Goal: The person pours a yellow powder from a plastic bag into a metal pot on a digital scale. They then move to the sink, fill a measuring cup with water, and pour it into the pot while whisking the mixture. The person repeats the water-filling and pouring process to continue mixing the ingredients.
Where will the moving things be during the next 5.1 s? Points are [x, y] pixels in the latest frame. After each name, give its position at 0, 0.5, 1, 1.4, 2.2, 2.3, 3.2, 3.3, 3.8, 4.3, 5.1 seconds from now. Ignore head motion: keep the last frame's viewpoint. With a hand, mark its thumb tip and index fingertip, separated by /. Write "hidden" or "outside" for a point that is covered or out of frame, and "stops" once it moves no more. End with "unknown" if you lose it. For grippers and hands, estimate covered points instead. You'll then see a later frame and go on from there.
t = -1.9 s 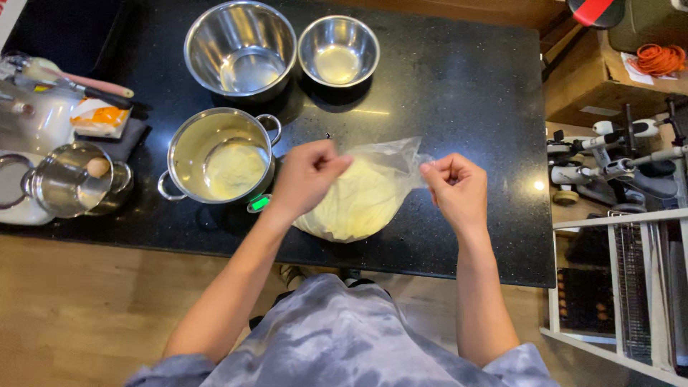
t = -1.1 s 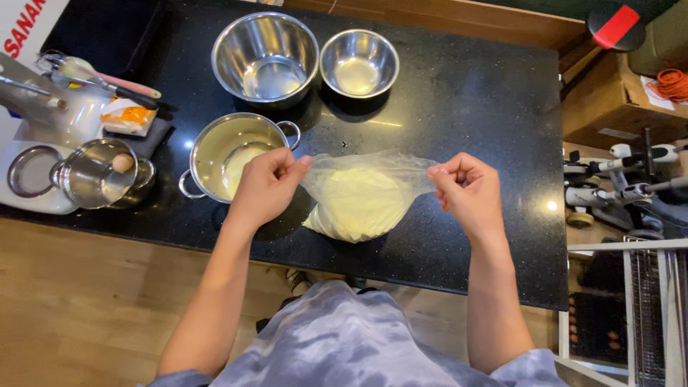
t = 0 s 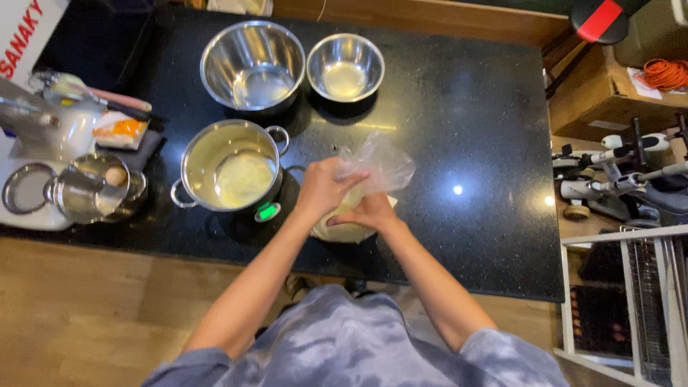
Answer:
clear plastic bag of yellow powder: [353, 210] [352, 212] [339, 218] [351, 215] [348, 220] [345, 220] [339, 220] [343, 219] stops
left hand: [366, 175]/[355, 170] [326, 208]/[345, 183] [321, 201]/[311, 203] [330, 183]/[352, 200] [340, 192]/[346, 193] [339, 182]/[350, 188] [333, 181]/[333, 196] [335, 174]/[345, 183] [335, 195]/[348, 173] [343, 189]/[345, 186] [349, 206]/[346, 189]
right hand: [332, 226]/[347, 171] [335, 193]/[338, 175] [336, 199]/[339, 185] [335, 207]/[330, 193] [343, 201]/[341, 183] [344, 198]/[345, 184] [337, 194]/[339, 191] [342, 190]/[339, 192] [347, 191]/[344, 194] [353, 188]/[351, 192] [384, 189]/[389, 182]

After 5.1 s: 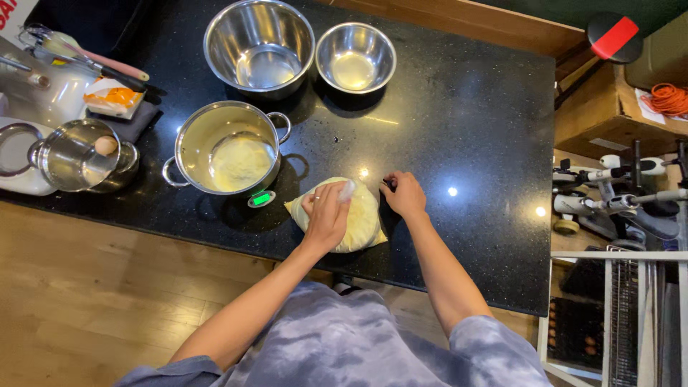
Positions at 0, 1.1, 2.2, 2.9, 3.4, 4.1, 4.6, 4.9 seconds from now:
small rubber band: [387, 183] [363, 198] hidden hidden hidden hidden hidden hidden
left hand: [347, 203]/[346, 185] [359, 199]/[357, 194] [346, 206]/[350, 190] [344, 199]/[351, 181] [340, 194]/[339, 189] [337, 215]/[347, 205] [339, 193]/[340, 192] [341, 212]/[345, 205]
right hand: [383, 188]/[389, 181] [365, 195]/[364, 196] [350, 196]/[353, 189] [347, 187]/[355, 185] [339, 206]/[357, 214] [356, 201]/[353, 208] [340, 216]/[339, 223] [356, 200]/[349, 212]

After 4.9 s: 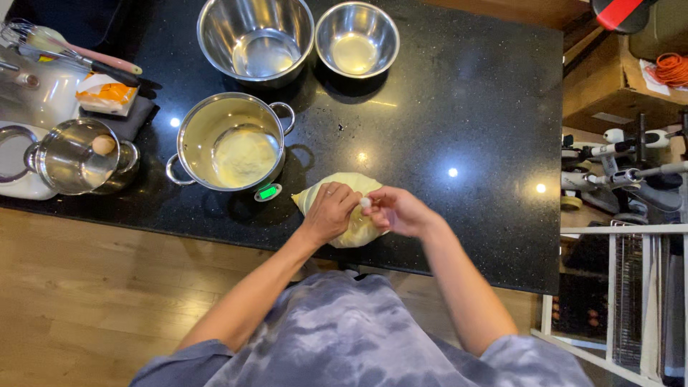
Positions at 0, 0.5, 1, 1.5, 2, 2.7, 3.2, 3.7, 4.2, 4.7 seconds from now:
clear plastic bag of yellow powder: [346, 211] [346, 212] [346, 211] [348, 215] [343, 214] [350, 215] [363, 216] [357, 227] [302, 264] [263, 336]
left hand: [357, 205]/[361, 198] [360, 207]/[360, 197] [355, 195]/[356, 187] [356, 200]/[356, 196] [350, 190]/[350, 186] [351, 193]/[349, 187] [360, 201]/[358, 192] [352, 217]/[339, 193] [261, 330]/[266, 324] [233, 342]/[247, 338]
right hand: [371, 191]/[364, 203] [350, 204]/[367, 214] [355, 219]/[359, 195] [374, 211]/[363, 199] [350, 221]/[358, 194] [355, 216]/[361, 200] [368, 227]/[373, 206] [353, 208]/[355, 194] [310, 247]/[312, 236] [285, 310]/[283, 307]

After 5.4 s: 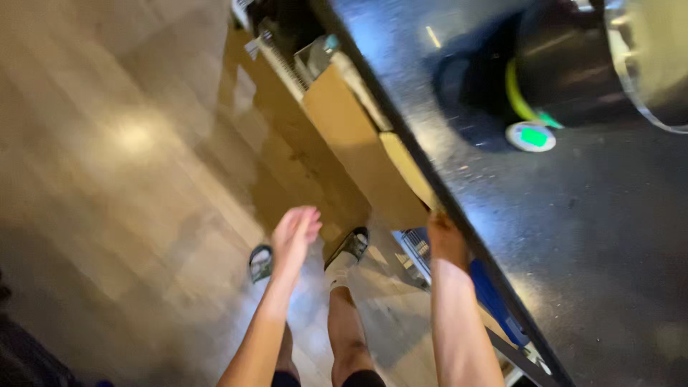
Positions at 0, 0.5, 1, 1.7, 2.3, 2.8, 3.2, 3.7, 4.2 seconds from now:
two-handled steel pot with yellow powder: [613, 65] [613, 65] [613, 65] [641, 42] [624, 46] [664, 16] outside outside outside
left hand: [306, 215]/[312, 213] [364, 145]/[364, 143] outside/[533, 0] outside outside/[530, 18] outside outside outside outside
right hand: [459, 205]/[457, 199] [387, 211]/[390, 209] outside outside outside outside outside outside outside

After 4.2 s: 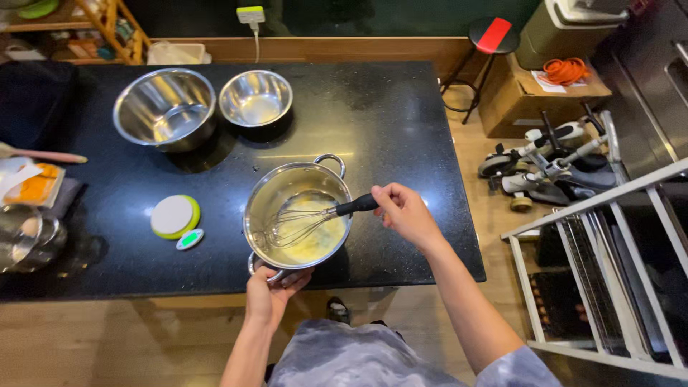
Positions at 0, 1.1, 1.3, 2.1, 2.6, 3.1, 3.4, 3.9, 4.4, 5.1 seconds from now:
two-handled steel pot with yellow powder: [298, 216] [467, 275] [540, 282] outside outside outside outside outside outside hidden
wire whisk with black handle: [323, 215] [498, 271] [578, 283] outside outside outside outside outside outside hidden
left hand: [275, 271]/[285, 252] [432, 330]/[426, 300] [491, 330]/[483, 298] outside outside outside outside outside outside unknown
right hand: [375, 191]/[375, 204] [539, 268]/[543, 255] [611, 281]/[617, 271] outside outside outside outside outside outside outside

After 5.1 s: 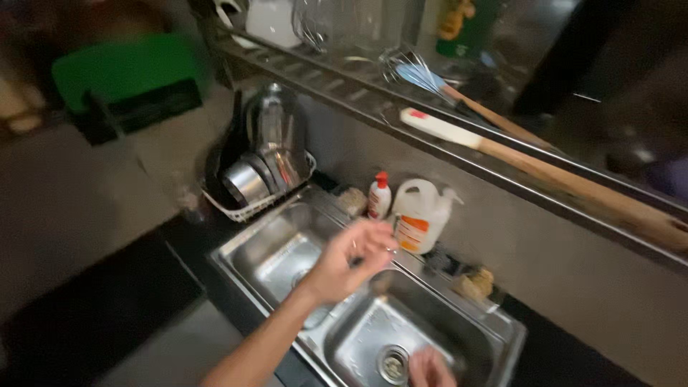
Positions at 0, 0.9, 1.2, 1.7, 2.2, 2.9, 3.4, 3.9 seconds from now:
left hand: [384, 260]/[388, 231] [391, 4]/outside [420, 4]/outside outside outside outside outside [233, 9]/outside
right hand: [415, 351]/[419, 354] [377, 241]/[384, 247] [410, 221]/[419, 225] [542, 65]/[604, 44] [550, 73]/[589, 73] [549, 68]/[575, 82] [557, 64]/[582, 83] [587, 80]/[601, 88]

